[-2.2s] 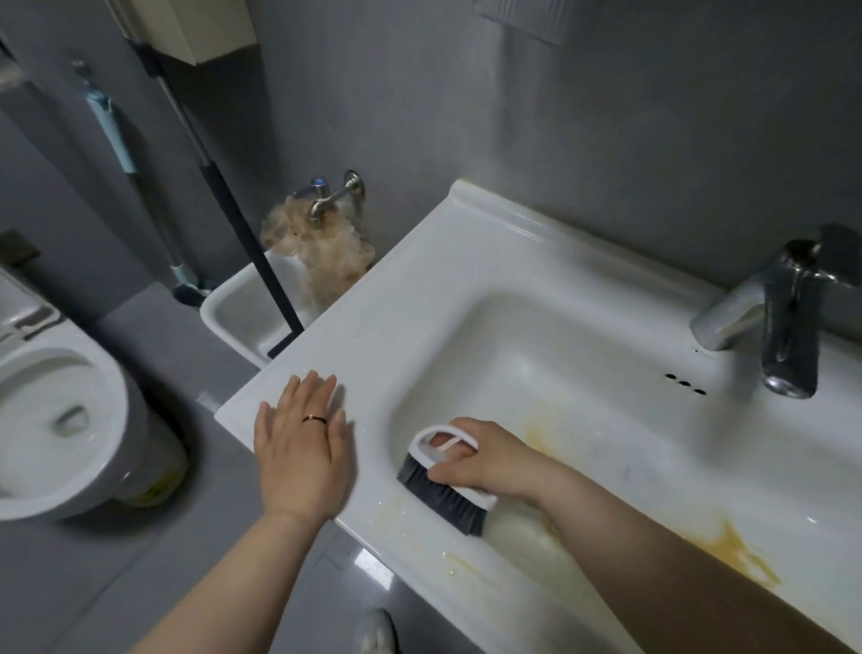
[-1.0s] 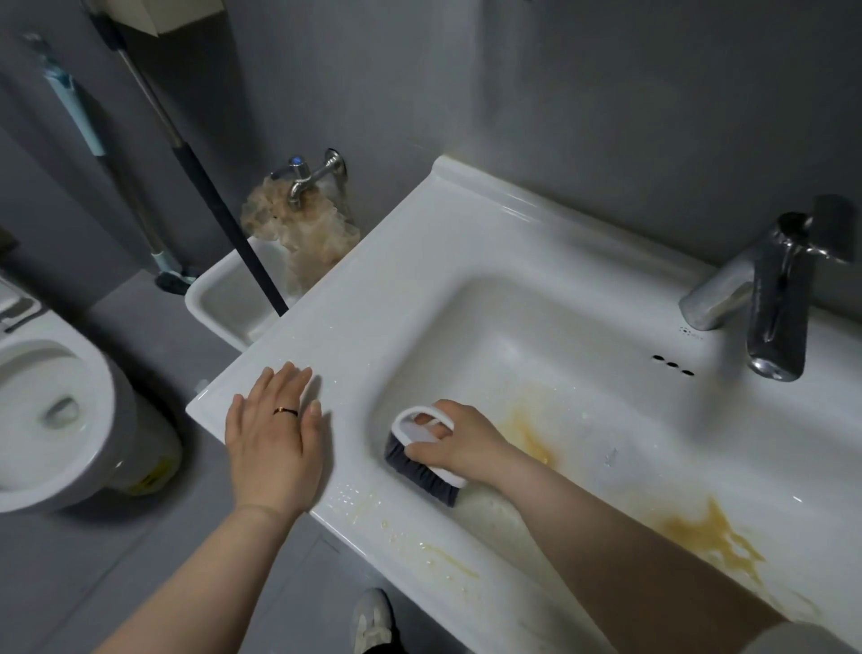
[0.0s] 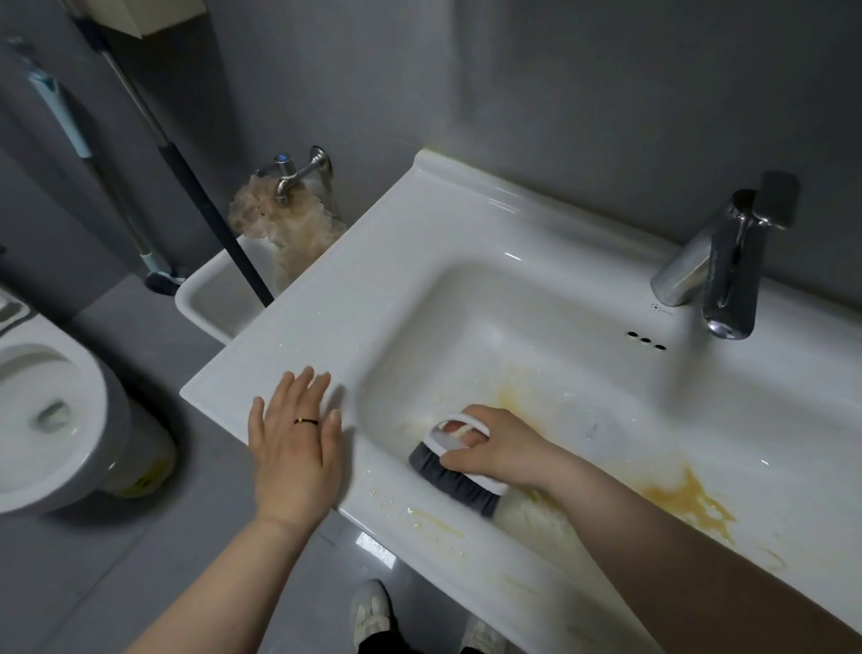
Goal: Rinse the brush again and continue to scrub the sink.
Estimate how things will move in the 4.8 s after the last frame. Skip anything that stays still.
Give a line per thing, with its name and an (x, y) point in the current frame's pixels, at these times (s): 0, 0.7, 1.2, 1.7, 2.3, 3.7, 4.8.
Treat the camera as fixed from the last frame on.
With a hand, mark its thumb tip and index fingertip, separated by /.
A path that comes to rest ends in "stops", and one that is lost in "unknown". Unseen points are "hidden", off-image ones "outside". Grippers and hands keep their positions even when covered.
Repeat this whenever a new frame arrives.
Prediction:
white scrub brush with dark bristles: (458, 469) (392, 491) (505, 546) (537, 518) (468, 473) (596, 551) (544, 578)
left hand: (330, 403)/(320, 379) (320, 435)/(311, 401) (374, 432)/(361, 395) (394, 422)/(386, 405) (390, 420)/(378, 402) (473, 467)/(469, 454) (468, 468)/(467, 460)
right hand: (434, 459)/(437, 435) (407, 501)/(354, 453) (524, 561)/(464, 511) (511, 510)/(512, 486) (449, 460)/(466, 445) (564, 536)/(578, 518) (562, 588)/(510, 525)

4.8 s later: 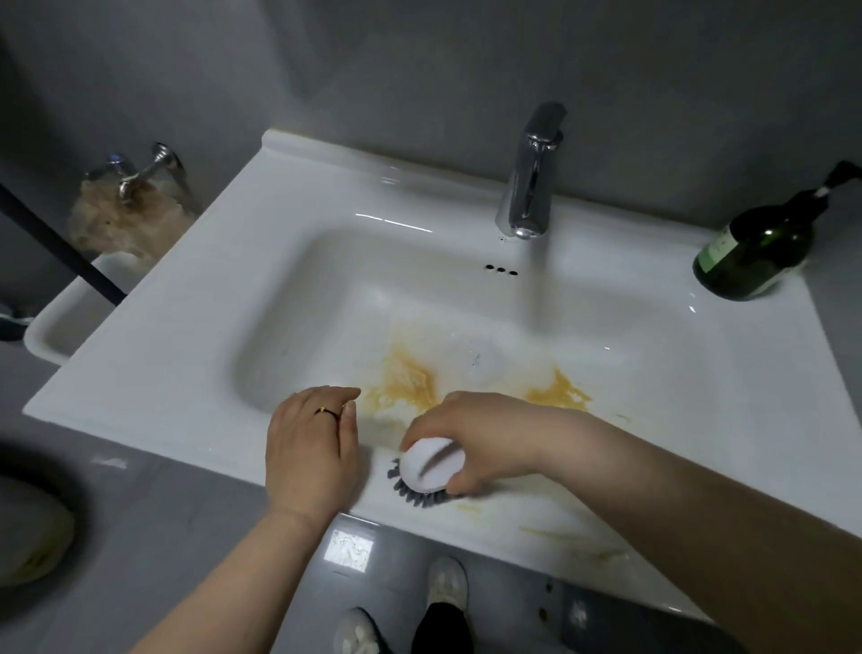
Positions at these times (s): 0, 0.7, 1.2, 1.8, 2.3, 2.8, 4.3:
white scrub brush with dark bristles: (427, 471) (480, 489) (568, 510) (568, 515) (617, 523) (536, 473) (491, 450)
left hand: (343, 398)/(350, 398) (365, 408)/(372, 405) (435, 436)/(437, 435) (426, 432)/(430, 427) (424, 432)/(430, 425) (425, 431)/(429, 428) (391, 401)/(386, 409)
right hand: (441, 473)/(393, 439) (489, 491)/(444, 454) (571, 514)/(526, 469) (576, 520)/(527, 469) (617, 540)/(570, 493) (522, 480)/(500, 446) (463, 446)/(474, 426)

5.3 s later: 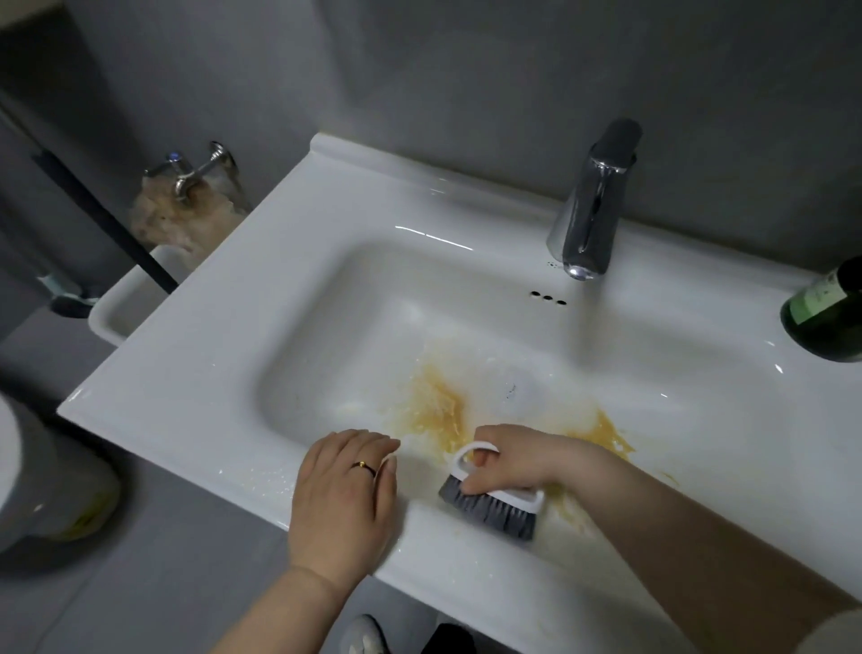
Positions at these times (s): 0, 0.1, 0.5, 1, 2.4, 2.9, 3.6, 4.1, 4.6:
white scrub brush with dark bristles: (490, 494) (521, 507) (575, 530) (613, 530) (645, 543) (631, 555) (539, 515) (568, 529) (599, 566)
left hand: (384, 450)/(391, 444) (385, 449)/(392, 444) (426, 472)/(429, 464) (457, 482)/(459, 478) (460, 488)/(463, 481) (461, 489)/(465, 479) (464, 486)/(466, 481) (461, 485)/(463, 480) (445, 479)/(457, 468)
right hand: (455, 485)/(479, 467) (485, 499)/(507, 478) (536, 518)/(564, 501) (582, 520)/(604, 495) (622, 532)/(632, 503) (583, 533)/(617, 525) (504, 505)/(526, 499) (532, 517)/(546, 505) (587, 586)/(550, 528)

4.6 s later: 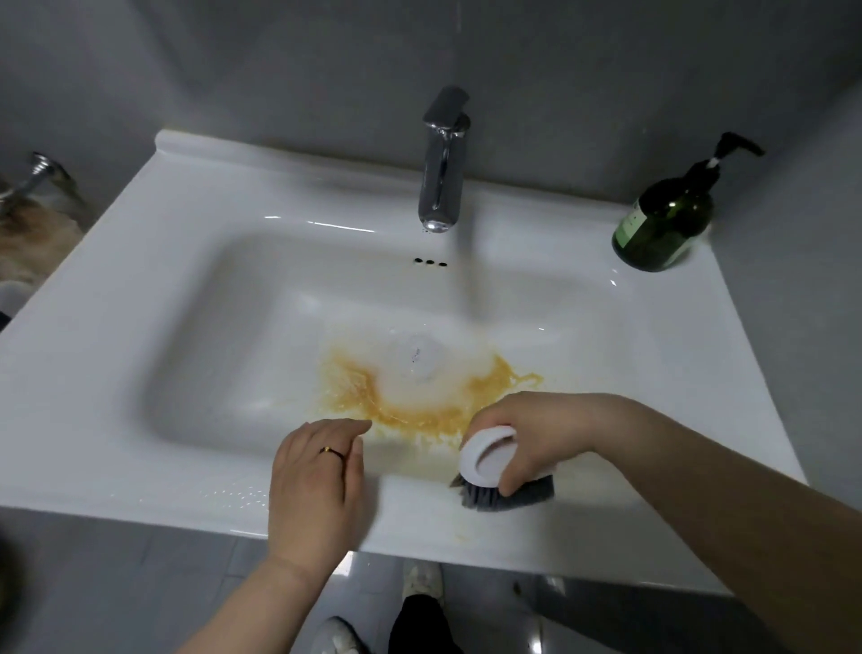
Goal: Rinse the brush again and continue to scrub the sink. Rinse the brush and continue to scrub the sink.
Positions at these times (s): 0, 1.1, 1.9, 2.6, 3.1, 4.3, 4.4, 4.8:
white scrub brush with dark bristles: (497, 471) (530, 491) (495, 340) (451, 291) (451, 284) (434, 284) (444, 280) (440, 292)
left hand: (351, 434)/(365, 425) (372, 444)/(377, 436) (446, 133)/(457, 74) (414, 109)/(441, 109) (420, 109)/(443, 105) (425, 118)/(445, 108) (428, 112)/(445, 108) (441, 94)/(446, 105)
right hand: (488, 488)/(455, 453) (513, 502)/(494, 453) (482, 305)/(497, 311) (454, 261)/(445, 274) (458, 255)/(443, 264) (429, 248)/(417, 256) (439, 243)/(431, 257) (431, 257)/(428, 266)

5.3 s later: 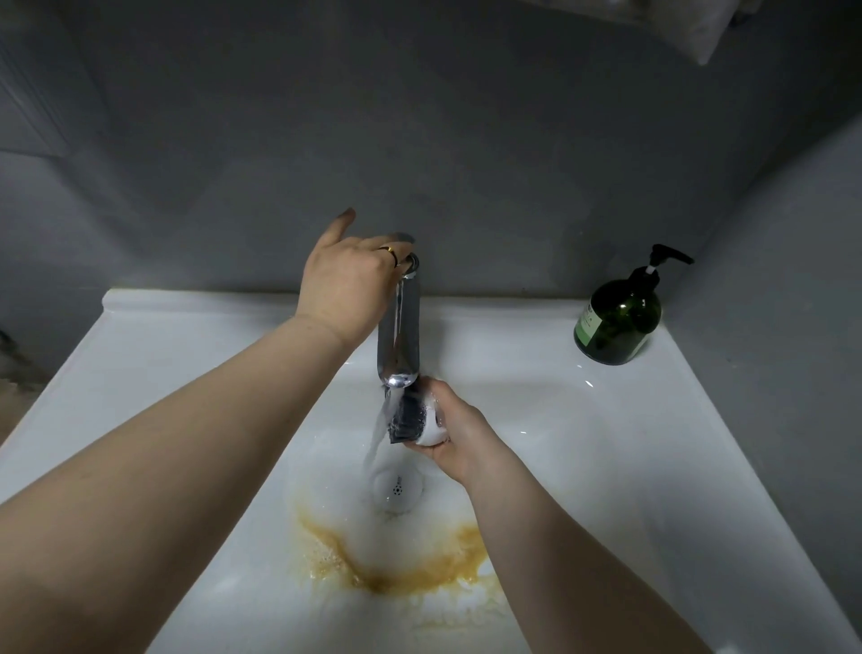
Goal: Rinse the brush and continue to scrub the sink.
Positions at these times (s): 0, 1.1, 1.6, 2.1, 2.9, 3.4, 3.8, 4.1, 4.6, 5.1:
white scrub brush with dark bristles: (416, 415) (419, 504) (346, 499) (137, 431) (8, 465) (0, 498) outside (29, 441) outside outside
left hand: (391, 252)/(393, 257) (105, 532)/(109, 508) outside outside outside outside outside outside outside outside
right hand: (407, 382)/(398, 391) (412, 510)/(416, 476) (331, 508)/(339, 449) (117, 438)/(141, 389) outside outside outside (5, 461)/(8, 408) outside outside

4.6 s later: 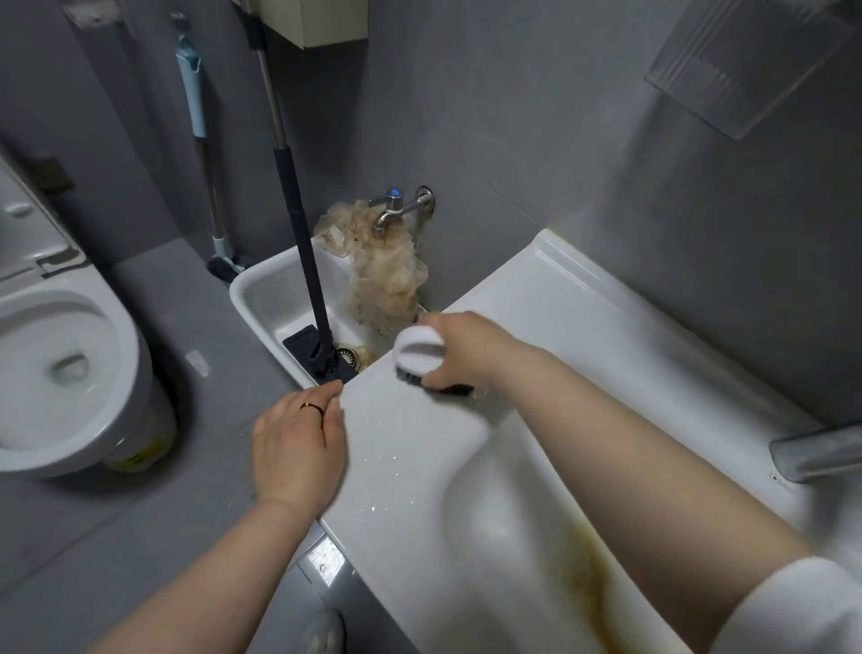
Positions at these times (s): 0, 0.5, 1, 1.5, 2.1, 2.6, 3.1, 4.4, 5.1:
white scrub brush with dark bristles: (423, 357) (404, 410) (427, 428) (417, 418) (385, 527) (472, 610) (499, 599) (467, 341) (476, 353)
left hand: (333, 397)/(337, 395) (327, 399)/(332, 384) (316, 411)/(313, 389) (302, 452)/(298, 412) (322, 478)/(311, 410) (341, 502)/(336, 443) (347, 511)/(342, 450) (333, 405)/(335, 389) (328, 403)/(331, 383)
right hand: (421, 374)/(413, 327) (416, 420)/(390, 371) (433, 442)/(402, 390) (421, 436)/(396, 375) (405, 546)/(351, 481) (495, 630)/(433, 565) (507, 627)/(459, 548) (450, 343)/(465, 304) (464, 360)/(471, 315)

